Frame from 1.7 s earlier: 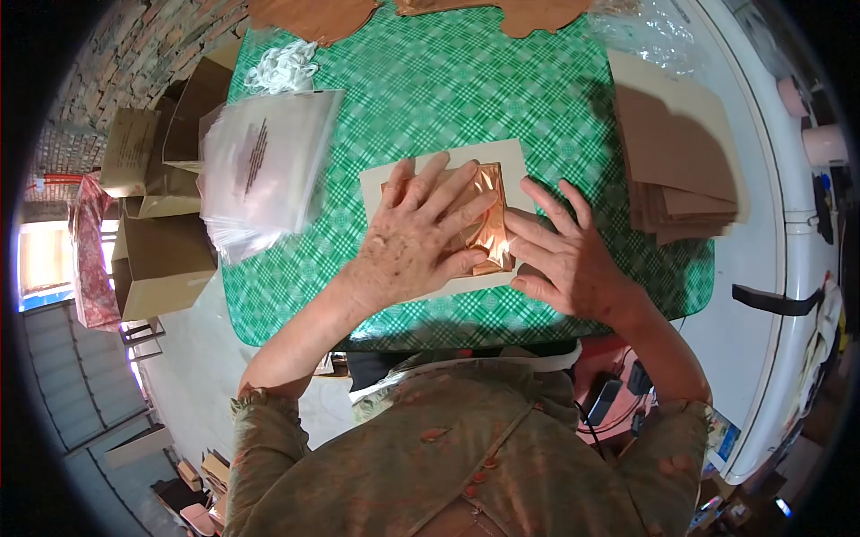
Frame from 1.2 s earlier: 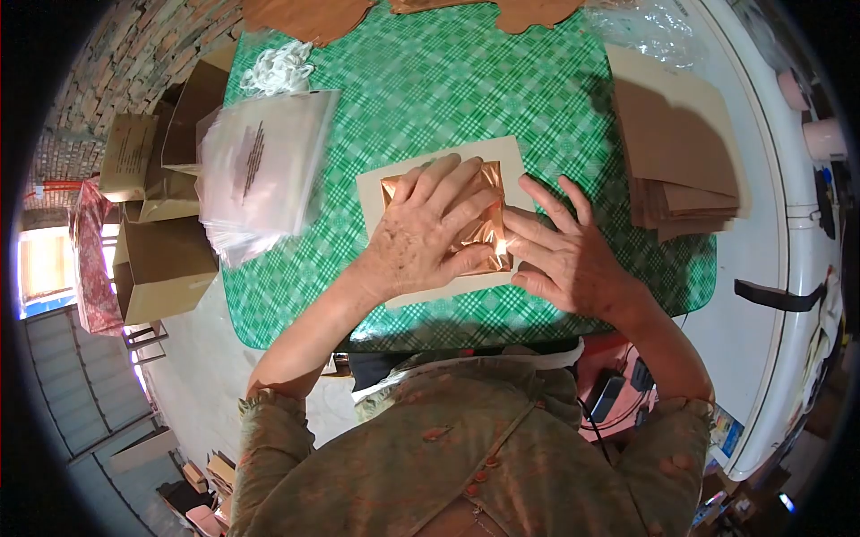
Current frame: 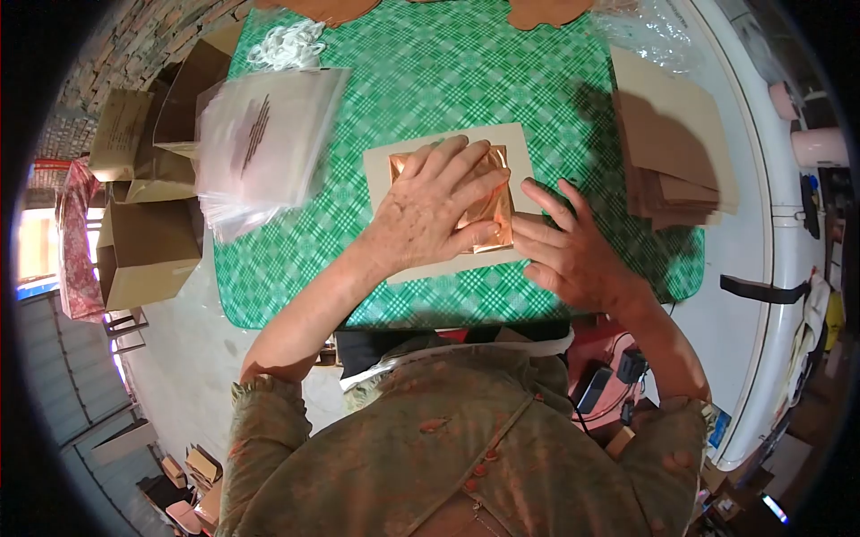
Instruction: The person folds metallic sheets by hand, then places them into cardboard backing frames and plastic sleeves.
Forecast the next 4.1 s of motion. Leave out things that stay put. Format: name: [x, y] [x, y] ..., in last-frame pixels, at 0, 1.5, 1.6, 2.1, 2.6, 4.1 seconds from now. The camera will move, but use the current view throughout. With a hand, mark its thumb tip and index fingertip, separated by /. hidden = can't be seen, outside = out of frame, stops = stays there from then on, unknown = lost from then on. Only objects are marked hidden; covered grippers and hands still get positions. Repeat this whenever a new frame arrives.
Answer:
left hand: [496, 231]/[502, 173] [482, 213]/[486, 160] [469, 193]/[474, 142] [380, 225]/[384, 191] [388, 236]/[384, 188] [415, 258]/[409, 181]
right hand: [525, 271]/[518, 241] [469, 166]/[472, 113] [460, 168]/[466, 116] [419, 194]/[427, 144] [424, 205]/[422, 151] [411, 238]/[414, 151]

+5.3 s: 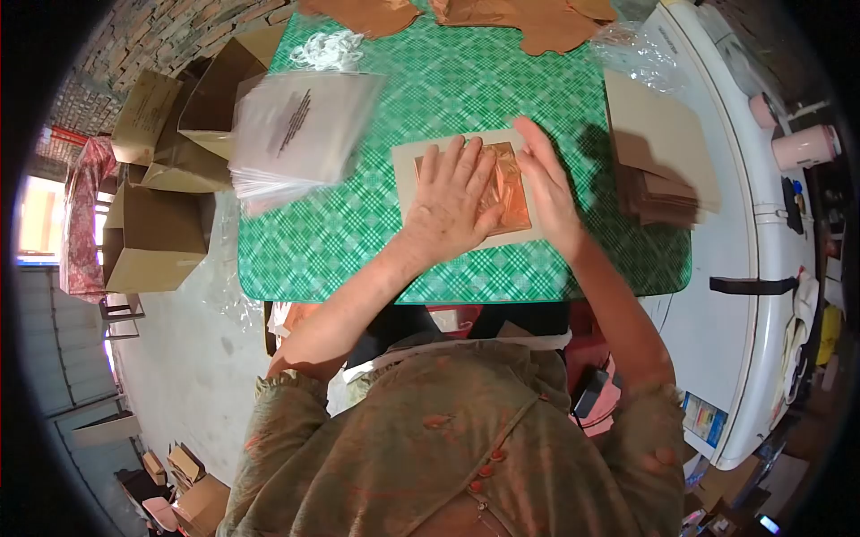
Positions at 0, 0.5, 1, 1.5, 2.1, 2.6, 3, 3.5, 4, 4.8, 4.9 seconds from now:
folded copper metallic sheet: [473, 193] [467, 272] stops
beige cardboard backing card: [469, 192] [465, 270] stops
left hand: [496, 206]/[488, 153] [495, 288]/[486, 228] [493, 291]/[488, 234] [493, 291]/[500, 239] stops
right hand: [520, 153]/[517, 119] [490, 344]/[480, 336] [487, 344]/[483, 350] [521, 288]/[526, 250] [518, 296]/[521, 257] [522, 301]/[518, 267] [524, 284]/[518, 262] [506, 237]/[509, 230] [504, 226]/[517, 218] [527, 354]/[528, 343] [510, 362]/[511, 351]

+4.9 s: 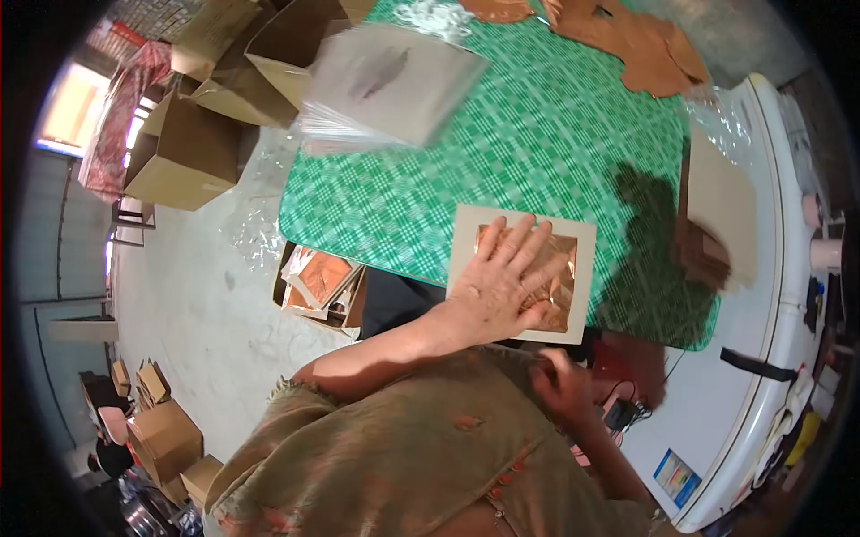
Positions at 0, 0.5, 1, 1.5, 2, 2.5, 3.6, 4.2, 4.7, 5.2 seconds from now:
folded copper metallic sheet: [523, 279] [525, 279] [530, 284] [537, 284] [536, 279] [533, 280] [585, 271] [566, 283] [572, 273] [580, 273]
beige cardboard backing card: [520, 275] [523, 275] [524, 280] [534, 280] [534, 275] [531, 277] [586, 268] [567, 281] [573, 271] [579, 274]
clear plastic sleeve with printed text: [394, 83] [394, 83] [394, 83] [396, 79] [394, 77] [395, 78] [488, 111] [519, 161] [522, 160] [526, 158]
left hand: [542, 307]/[563, 255] [546, 294]/[562, 254] [545, 273]/[555, 212] [424, 101]/[406, 92] [419, 97]/[409, 90] [442, 103]/[418, 89] [489, 142]/[490, 138] [547, 215]/[541, 204] [545, 214]/[544, 208] [548, 214]/[547, 210]
right hand: [534, 375]/[537, 365] [540, 316]/[524, 294] [538, 314]/[506, 303] [520, 331]/[542, 314] [530, 327]/[542, 307] [539, 318]/[525, 302] [590, 309]/[551, 297] [580, 310]/[560, 293] [587, 300]/[563, 293] [604, 297]/[571, 297]

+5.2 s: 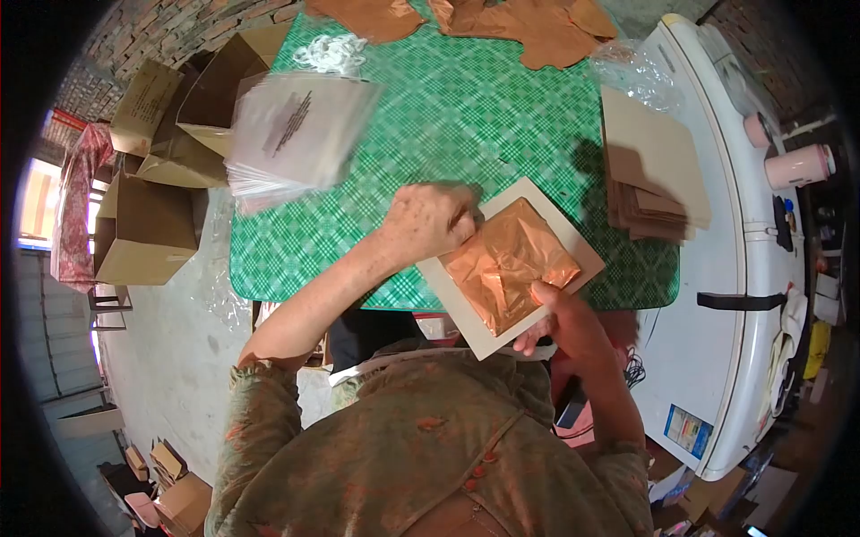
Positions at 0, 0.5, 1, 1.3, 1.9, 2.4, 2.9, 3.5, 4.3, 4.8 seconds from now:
folded copper metallic sheet: [511, 264] [513, 260] [509, 264] [520, 267] [505, 275] [487, 275] [485, 271] [490, 268] [454, 311] [456, 333]
beige cardboard backing card: [509, 266] [508, 262] [504, 267] [515, 268] [500, 277] [485, 274] [485, 269] [487, 266] [452, 308] [453, 325]
clear plastic sleeve with printed text: [430, 169] [430, 168] [428, 172] [430, 170] [429, 184] [431, 186] [447, 191] [475, 207] [447, 279] [456, 305]
left hand: [463, 216]/[463, 213] [465, 215]/[461, 212] [466, 217]/[453, 213] [463, 219]/[454, 219] [456, 243]/[455, 239] [452, 235]/[448, 225] [471, 235]/[464, 223] [412, 224]/[394, 205] [395, 341]/[401, 324] [393, 345]/[402, 325]
right hand: [539, 282]/[509, 290] [544, 271]/[525, 288] [541, 277]/[520, 292] [553, 276]/[536, 294] [538, 285]/[519, 299] [507, 295]/[490, 291] [506, 292]/[483, 282] [510, 297]/[477, 303] [520, 356]/[501, 343] [508, 350]/[499, 334]

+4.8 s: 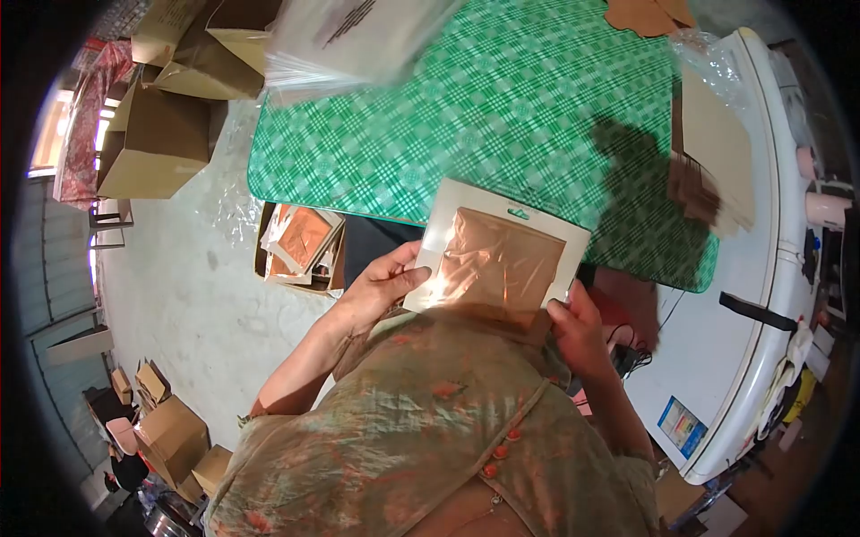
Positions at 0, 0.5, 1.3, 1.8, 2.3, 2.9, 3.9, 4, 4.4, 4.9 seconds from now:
folded copper metallic sheet: [499, 270] [490, 273] [495, 226] [504, 201] [514, 164] [520, 159] stops
beige cardboard backing card: [497, 260] [490, 262] [494, 215] [505, 191] [515, 154] [520, 149] stops
clear plastic sleeve with printed text: [504, 239] [492, 249] [494, 207] [506, 185] [516, 149] [522, 144] stops
left hand: [427, 271]/[440, 251] [423, 297]/[439, 272] [419, 279]/[435, 239] [435, 240]/[442, 237] [478, 207]/[485, 141] [516, 218]/[539, 142] [511, 214]/[542, 146] [511, 214]/[545, 150] [513, 209]/[546, 146] [517, 205]/[549, 149]
right hand: [549, 299]/[541, 280] [548, 293]/[540, 296] [563, 260]/[554, 270] [569, 239]/[562, 256] [577, 232]/[586, 204] [572, 238]/[578, 209] [520, 239]/[577, 169] [519, 234]/[579, 167] [535, 240]/[580, 185] [534, 234]/[577, 183]

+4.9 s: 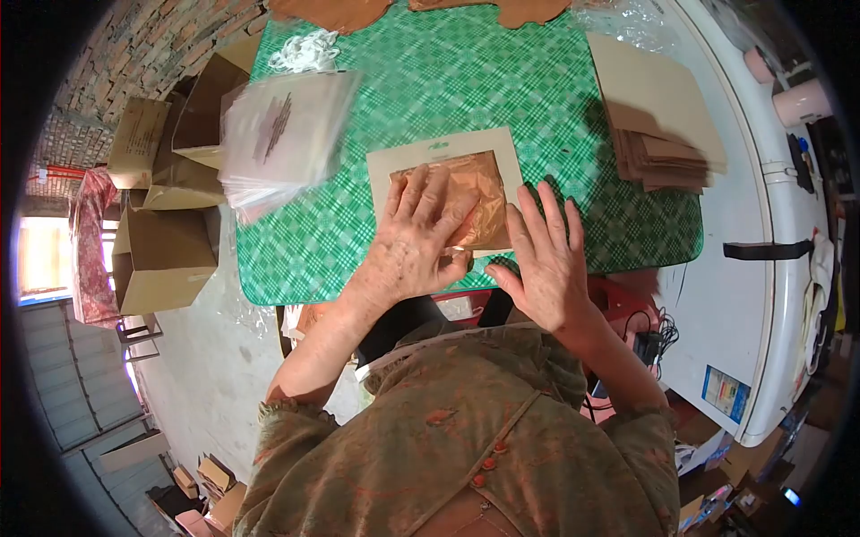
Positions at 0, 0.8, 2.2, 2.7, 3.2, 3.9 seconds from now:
left hand: [464, 251]/[473, 189] [471, 243]/[479, 188] [467, 225]/[472, 175] [466, 223]/[473, 173] [461, 215]/[474, 172] [467, 211]/[489, 170]
right hand: [490, 270]/[513, 209] [504, 258]/[517, 220] [485, 261]/[514, 189] [477, 260]/[511, 181] [482, 260]/[506, 185] [485, 260]/[504, 190]

